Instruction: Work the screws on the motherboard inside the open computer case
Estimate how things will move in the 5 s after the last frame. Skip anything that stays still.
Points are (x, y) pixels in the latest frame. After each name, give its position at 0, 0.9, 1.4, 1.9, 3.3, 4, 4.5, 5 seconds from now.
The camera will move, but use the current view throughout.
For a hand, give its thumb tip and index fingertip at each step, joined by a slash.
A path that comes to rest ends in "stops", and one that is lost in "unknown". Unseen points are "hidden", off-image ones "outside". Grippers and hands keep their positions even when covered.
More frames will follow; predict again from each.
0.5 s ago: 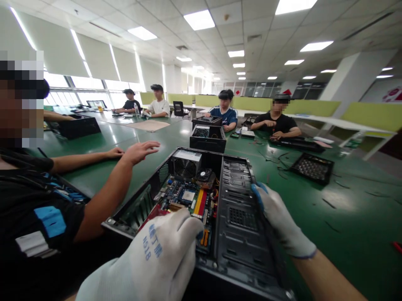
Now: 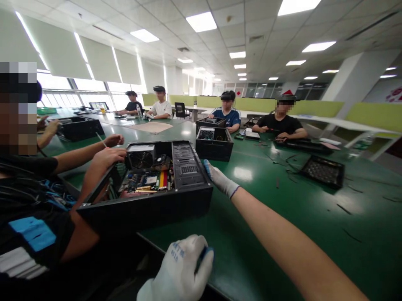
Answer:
black computer case with large red card and drive bays: (152, 186) (138, 162) stops
black computer case with green motherboard: (214, 143) (212, 143) (212, 144) (219, 157) (257, 219) (269, 244) (280, 256) (280, 256)
left hand: (207, 253)/(206, 249) (159, 166)/(160, 168) (139, 131)/(143, 146) unknown
right hand: (205, 160)/(197, 167) (217, 149)/(223, 141) (218, 148)/(221, 144) (222, 163)/(230, 159) (280, 267)/(299, 268) outside outside outside

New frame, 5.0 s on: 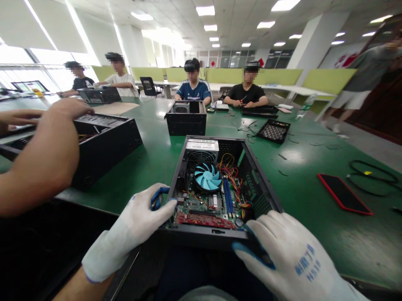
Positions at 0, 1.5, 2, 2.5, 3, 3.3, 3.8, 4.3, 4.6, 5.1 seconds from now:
black computer case with green motherboard: (219, 192) (222, 210) stops
teal CPU cooler fan: (208, 177) hidden (211, 183) (227, 164) (226, 166) (230, 166) stops
left hand: (177, 198)/(173, 196) (175, 217)/(173, 216) (174, 216)/(174, 216) (174, 217)/(172, 217) (171, 212)/(169, 204) (197, 193)/(201, 183) (205, 197)/(211, 185) stops

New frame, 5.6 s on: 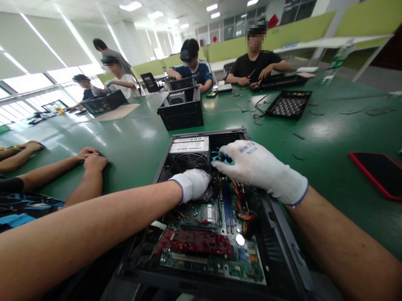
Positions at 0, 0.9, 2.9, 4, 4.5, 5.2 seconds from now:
black computer case with green motherboard: (212, 211) (212, 211) (135, 176) (74, 158) stops
black computer case with dark motherboard: (181, 110) (181, 110) (181, 110) (179, 110) (179, 117) (187, 156)
teal CPU cooler fan: (220, 158) (220, 157) (156, 145) hidden hidden hidden
right hand: (214, 163)/(221, 155) (215, 162)/(222, 156) (162, 144)/(167, 138) (183, 115)/(187, 103) (181, 121)/(188, 115) (193, 175)/(209, 173)

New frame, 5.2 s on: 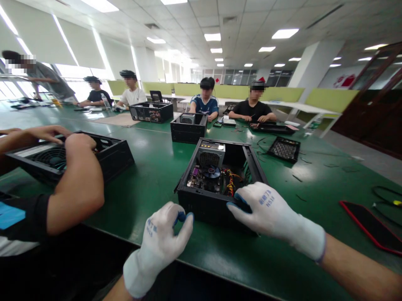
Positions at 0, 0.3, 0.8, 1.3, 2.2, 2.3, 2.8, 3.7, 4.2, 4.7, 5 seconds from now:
black computer case with dark motherboard: (220, 182) (239, 202) (260, 240) (255, 239) (255, 236) (256, 236) (256, 237) (251, 235) stops
dark CPU cooler fan: (212, 173) (212, 173) (212, 173) (212, 173) (238, 200) (244, 197) (246, 184) (257, 188) stops
left hand: (189, 214)/(183, 220) (217, 216)/(207, 217) (236, 274)/(218, 284) (236, 277)/(219, 285) (237, 277)/(220, 285) (238, 277)/(221, 285) (235, 272)/(220, 279) (213, 215)/(218, 202) (217, 212)/(222, 199) (220, 210)/(221, 204) (219, 210)/(219, 203)
right hand: (229, 204)/(242, 203) (251, 246)/(263, 243) outside (277, 286)/(278, 274) (248, 218)/(245, 218) (254, 213)/(251, 212) (245, 190)/(248, 190) (250, 189)/(251, 185) stops

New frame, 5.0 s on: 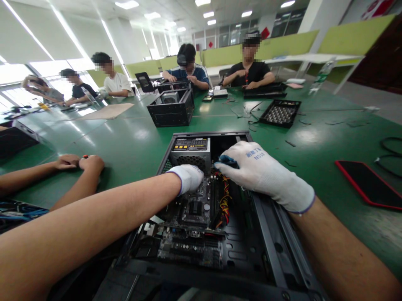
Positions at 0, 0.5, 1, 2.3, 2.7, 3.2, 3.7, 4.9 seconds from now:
black computer case with dark motherboard: (214, 212) (214, 212) (214, 212) (214, 212) (199, 193) (130, 166) (63, 159) (63, 159)
black computer case with dark motherboard: (171, 109) (171, 109) (171, 109) (171, 109) (171, 109) (171, 109) (169, 114) (194, 170)
left hand: (197, 189)/(200, 182) (197, 191)/(200, 183) (197, 188)/(201, 182) (202, 199)/(207, 178) (170, 198)/(173, 195) (160, 212)/(163, 211) (151, 200)/(152, 192) (143, 208)/(141, 211)
right hand: (217, 166)/(222, 160) (216, 165)/(222, 161) (217, 166)/(222, 161) (233, 164)/(241, 144) (239, 159)/(239, 147) (146, 133)/(158, 128) (168, 120)/(170, 115) (198, 207)/(217, 203)

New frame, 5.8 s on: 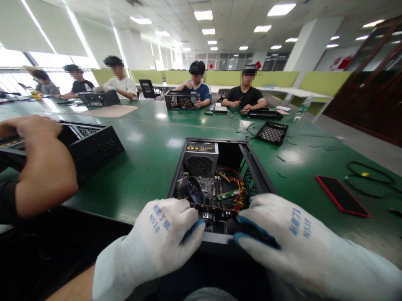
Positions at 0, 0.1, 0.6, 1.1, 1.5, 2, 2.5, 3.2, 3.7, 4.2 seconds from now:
dark CPU cooler fan: (195, 189) (195, 189) (194, 183) (221, 172) (224, 163) (227, 163) (233, 164) stops
left hand: (200, 222)/(187, 233) (200, 223)/(188, 232) (199, 222)/(187, 232) (201, 222)/(188, 232) (200, 223)/(189, 230) (201, 198)/(204, 190) (202, 191)/(207, 183) (204, 187)/(207, 181) stops
right hand: (240, 237)/(240, 225) (225, 212)/(229, 203) (184, 203)/(193, 183) (221, 186)/(225, 167) (224, 170)/(228, 167) (223, 166)/(225, 162) (226, 165)/(226, 159) (227, 166)/(227, 161) stops

